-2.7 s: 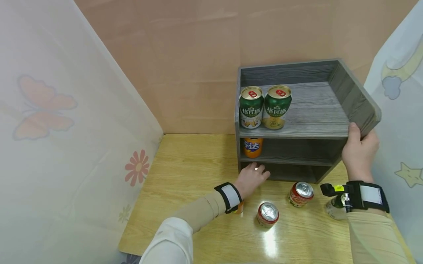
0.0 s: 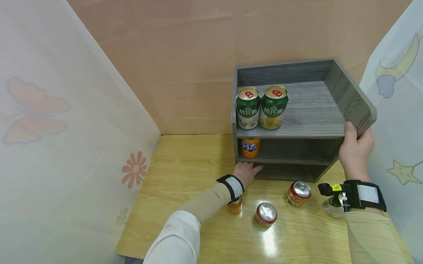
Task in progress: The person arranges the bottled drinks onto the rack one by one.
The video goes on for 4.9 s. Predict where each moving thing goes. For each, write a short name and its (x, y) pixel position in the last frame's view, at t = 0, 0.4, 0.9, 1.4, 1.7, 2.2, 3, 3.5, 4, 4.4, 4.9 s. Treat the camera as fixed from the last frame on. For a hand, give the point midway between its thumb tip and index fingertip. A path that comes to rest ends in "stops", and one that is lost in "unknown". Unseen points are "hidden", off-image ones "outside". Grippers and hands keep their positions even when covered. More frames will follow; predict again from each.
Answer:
orange Fanta can: (235, 206) (235, 206) (235, 206) (235, 206) (235, 206) (236, 206) (238, 202) (243, 194) (248, 187) (253, 181) (260, 176)
left hand: (262, 173) (265, 177) (266, 190) (252, 205) (245, 213) (241, 210) (243, 205) (249, 195) (255, 189) (259, 182) (270, 174)

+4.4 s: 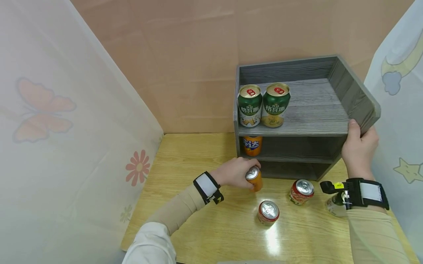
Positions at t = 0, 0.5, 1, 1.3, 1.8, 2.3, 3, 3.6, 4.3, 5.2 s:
orange Fanta can: (254, 179) (262, 174) (271, 163) (276, 158) (279, 154) (280, 148) (280, 142) (279, 144) stops
left hand: (261, 180) (272, 172) (280, 165) (285, 160) (286, 153) (294, 149) (290, 143) (283, 140) (279, 141) (281, 147)

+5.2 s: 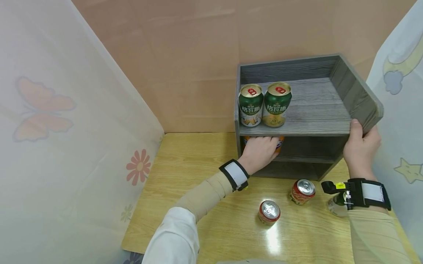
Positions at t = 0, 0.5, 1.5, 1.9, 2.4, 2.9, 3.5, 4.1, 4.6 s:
left hand: (282, 146) (283, 149) (255, 125) (244, 120) stops
right hand: (362, 118) (362, 118) (362, 118) (362, 118) (362, 118) (361, 120) (387, 120) (377, 126) (343, 137)

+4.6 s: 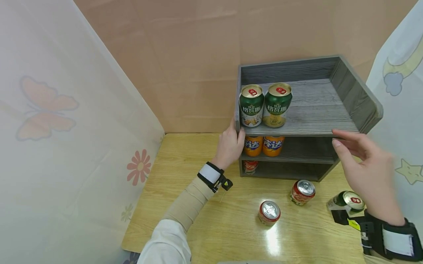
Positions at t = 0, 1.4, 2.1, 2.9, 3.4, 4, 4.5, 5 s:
right hand: (343, 137) (291, 181) (277, 204) (272, 213) (269, 217) stops

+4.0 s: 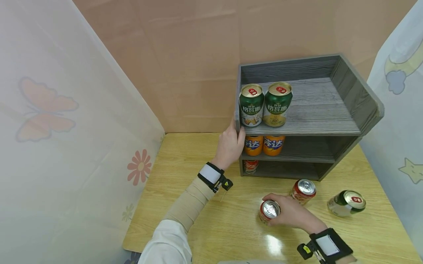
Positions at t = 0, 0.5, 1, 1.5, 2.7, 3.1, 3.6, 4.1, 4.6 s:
red soda can: (269, 211) (268, 211) (267, 211) (267, 211) (272, 197) (274, 191) (274, 185) (274, 180) (275, 177)
right hand: (268, 216) (268, 215) (269, 216) (268, 216) (274, 199) (278, 193) (280, 187) (280, 182) (281, 179)

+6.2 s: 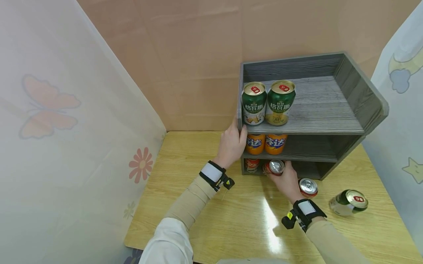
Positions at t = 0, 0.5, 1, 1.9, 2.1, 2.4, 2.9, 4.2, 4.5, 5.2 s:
right hand: (280, 168) (276, 165) (274, 163) (273, 162) (272, 164) (273, 164) (276, 164) (285, 171) (289, 172) (303, 175)

